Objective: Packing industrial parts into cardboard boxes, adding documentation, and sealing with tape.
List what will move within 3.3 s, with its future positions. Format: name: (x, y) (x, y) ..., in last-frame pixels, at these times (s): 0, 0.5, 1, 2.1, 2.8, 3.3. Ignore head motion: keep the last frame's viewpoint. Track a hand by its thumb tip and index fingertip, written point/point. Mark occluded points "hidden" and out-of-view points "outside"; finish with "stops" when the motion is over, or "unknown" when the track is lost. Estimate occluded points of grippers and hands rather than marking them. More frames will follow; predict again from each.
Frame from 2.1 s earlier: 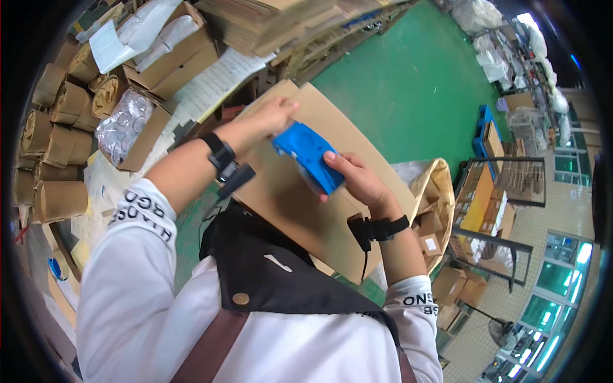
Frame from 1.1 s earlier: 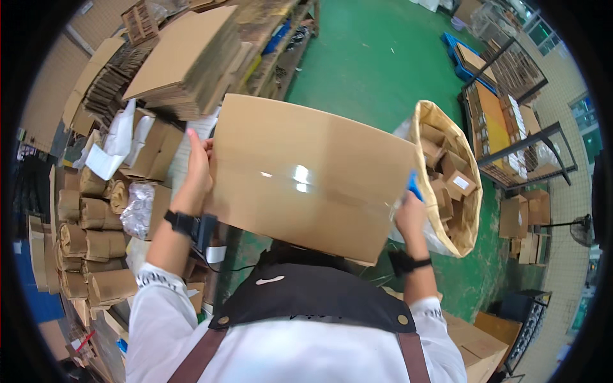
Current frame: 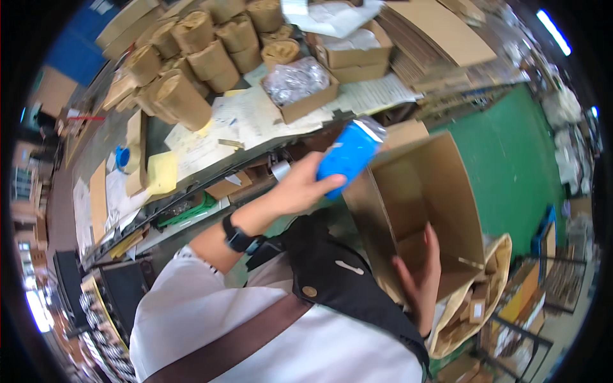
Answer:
blue tape dispenser: (349, 155) (229, 126) (229, 126) (229, 126) hidden hidden
large cardboard box: (417, 215) (422, 212) (426, 216) (442, 200) (452, 76) (452, 76)
flat cardboard liner sheet: (445, 29) (445, 29) (445, 29) (445, 29) (442, 33) (541, 178)
left hand: (343, 182)/(333, 169) (272, 154)/(259, 153) (293, 234)/(278, 249) (323, 249)/(352, 253) outside outside
right hand: (396, 259)/(427, 227) (419, 278)/(419, 268) (411, 282)/(412, 274) (423, 269)/(431, 253) (456, 74)/(460, 55) (536, 294)/(532, 295)

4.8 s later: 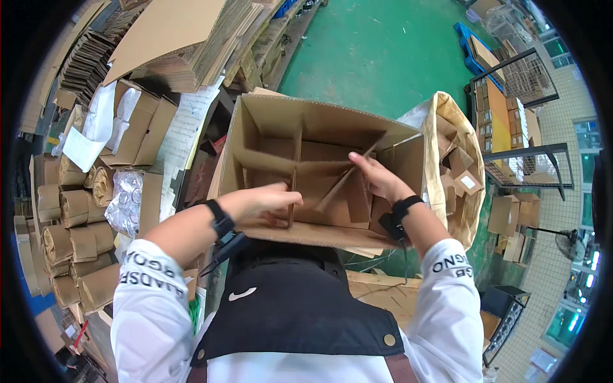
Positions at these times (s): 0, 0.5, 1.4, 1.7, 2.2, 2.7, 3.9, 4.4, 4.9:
large cardboard box: (321, 172) (321, 172) (316, 170) (294, 167) (285, 165) stops
cardboard divider grid: (311, 172) (317, 186) (304, 172) (304, 172) (304, 172) (304, 172) (304, 172) (293, 183) hidden
paper-wrapped cylindrical part: (101, 184) (101, 184) (101, 184) (101, 184) (101, 184) (127, 176) (250, 135) (242, 142) (242, 142)
paper-wrapped cylindrical part: (101, 285) (101, 285) (101, 285) (101, 285) (100, 294) (104, 282) (127, 193) (226, 173) (236, 186)
left hand: (300, 201)/(285, 201) (295, 195)/(281, 176) (225, 199)/(218, 187) (200, 183)/(192, 171) (108, 288)/(105, 296) (113, 283)/(109, 287) (119, 228)/(117, 214) (234, 202)/(225, 185) (223, 208)/(225, 199)
right hand: (355, 155)/(350, 161) (346, 197)/(341, 175) (406, 209)/(409, 199) (382, 202)/(391, 187) (99, 224)/(99, 212) (123, 188)/(119, 176) (245, 143)/(255, 136) (267, 204)/(268, 197) (261, 197)/(266, 201)

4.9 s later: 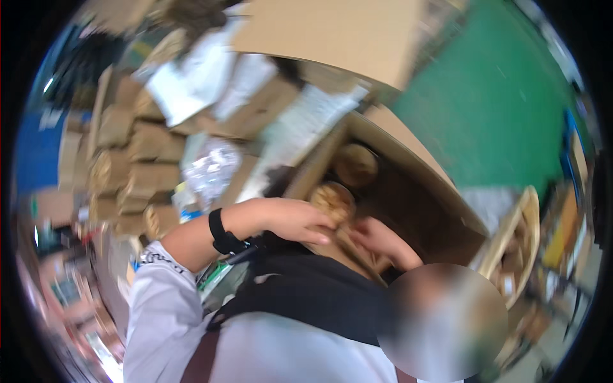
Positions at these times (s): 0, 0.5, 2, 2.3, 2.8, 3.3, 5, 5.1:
paper-wrapped cylindrical part: (117, 126) (117, 126) (406, 199) (399, 201) stops
paper-wrapped cylindrical part: hidden (107, 168) (203, 177) (374, 212) (370, 234) (375, 239) stops
paper-wrapped cylindrical part: (141, 182) (141, 182) (141, 182) (141, 182) (141, 182) (141, 182) (434, 221) (432, 221)
paper-wrapped cylindrical part: (160, 222) (160, 222) (160, 222) (160, 222) (160, 222) (160, 222) (292, 249) (328, 253)
left hand: (320, 238)/(323, 222) (129, 173)/(120, 173) (187, 206)/(186, 178) (362, 241)/(359, 217) (350, 255)/(358, 237) (224, 254)/(234, 240) (265, 280)/(263, 241) (306, 282)/(314, 242)
right hand: (353, 232)/(353, 234) (198, 235)/(204, 217) (384, 203)/(399, 198) (474, 228)/(462, 215) (463, 268)/(455, 257) (204, 185)/(191, 174) (424, 222)/(436, 213) (426, 217)/(440, 208)

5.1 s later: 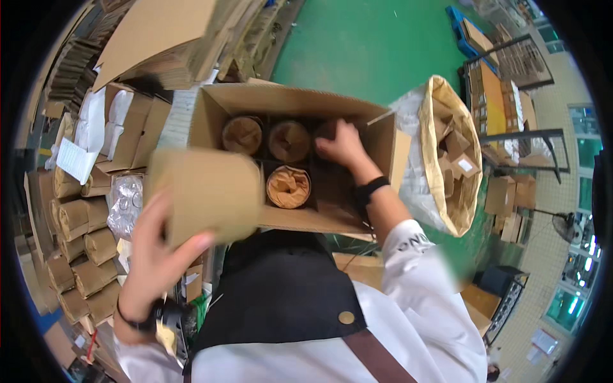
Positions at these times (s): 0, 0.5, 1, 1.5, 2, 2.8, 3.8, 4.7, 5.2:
large cardboard box: (292, 158) (292, 158) (282, 161) (299, 159) (286, 147) stops
paper-wrapped cylindrical part: (206, 194) (324, 193) (333, 197) stops
long white label strip: (81, 139) (81, 139) (81, 139) (81, 139) (71, 144) (74, 168) (86, 179) stops
small cardboard packet box: (123, 124) (123, 124) (123, 124) (123, 124) (123, 124) (123, 124) (139, 215) stops
left hand: (207, 237)/(193, 195) (326, 214)/(320, 191) (197, 149)/(184, 146) (219, 145)/(216, 153) (60, 185)/(57, 187) (67, 214)/(63, 212) (139, 251)/(147, 243) (133, 200)/(130, 194) (149, 204)/(137, 192)
right hand: (323, 141)/(333, 126) (449, 235)/(449, 228) (368, 160)/(379, 166) (404, 169)/(414, 159) (155, 178)/(154, 164) (126, 207)/(137, 206) (165, 182)/(161, 174) (142, 199)/(143, 194) (150, 193)/(147, 186)

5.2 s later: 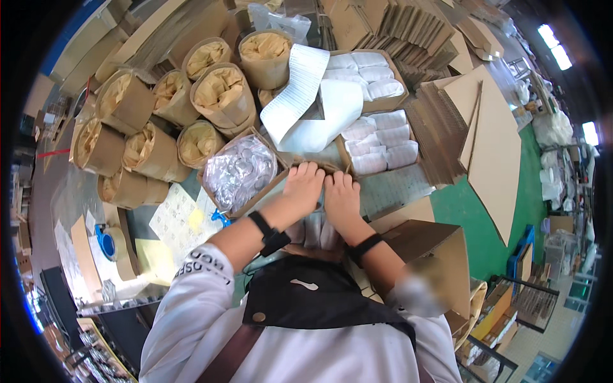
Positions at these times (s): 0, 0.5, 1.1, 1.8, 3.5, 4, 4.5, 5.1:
white wrapped packet: hidden hidden (420, 290) (421, 247) stops
white wrapped packet: hidden (320, 207) (358, 243) (407, 277) (425, 275) stops
white wrapped packet: hidden hidden hidden hidden (424, 304) (438, 292) (433, 297) (433, 297)
white wrapped packet: hidden hidden hidden hidden (337, 245) (393, 291) (386, 255) hidden
white wrapped packet: hidden hidden hidden hidden hidden hidden (337, 203) (322, 195)
left hand: (315, 197)/(318, 177) (315, 218)/(324, 197) (375, 231)/(368, 229) (423, 291)/(408, 283) (356, 255)/(347, 229) (407, 299)/(408, 271) (352, 260)/(345, 254) (296, 231)/(295, 210)
right hand: (329, 195)/(331, 185) (335, 216)/(335, 206) (423, 281)/(419, 274) (410, 278)/(412, 270) (442, 309)/(435, 299) (430, 287)/(433, 279) (381, 264)/(387, 264) (310, 203)/(307, 195)

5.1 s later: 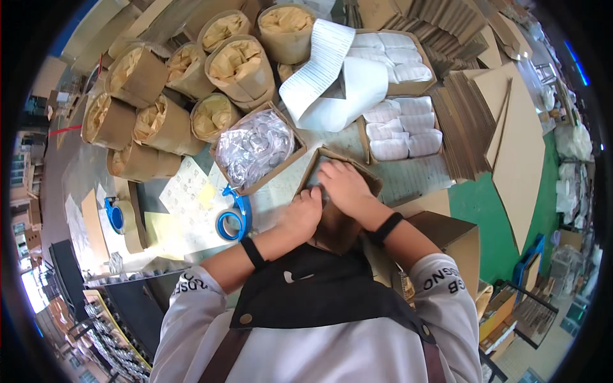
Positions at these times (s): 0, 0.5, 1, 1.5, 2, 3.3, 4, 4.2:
large cardboard box: (441, 254) (441, 254) (441, 254) (441, 254) (441, 254) (442, 302) (435, 281) (433, 296)
small cardboard packet box: (337, 201) (337, 201) (337, 201) (337, 201) (337, 201) (429, 361) hidden hidden
white wrapped packet: (342, 177) (333, 171) (479, 273) (405, 288) stops
white wrapped packet: hidden hidden (314, 207) (377, 224) (412, 316) stops
left hand: (311, 213)/(312, 191) (319, 206)/(317, 192) (313, 216)/(310, 197) (387, 229)/(380, 209) (425, 299)/(416, 288) (424, 299)/(434, 294) (414, 253)/(409, 244) (392, 214)/(387, 206)
right hand: (328, 185)/(326, 177) (325, 179)/(338, 169) (466, 282)/(477, 256) (407, 285)/(415, 285) (403, 313)/(406, 306) (423, 355)/(424, 358) (423, 334)/(422, 333) (444, 351)/(448, 346)

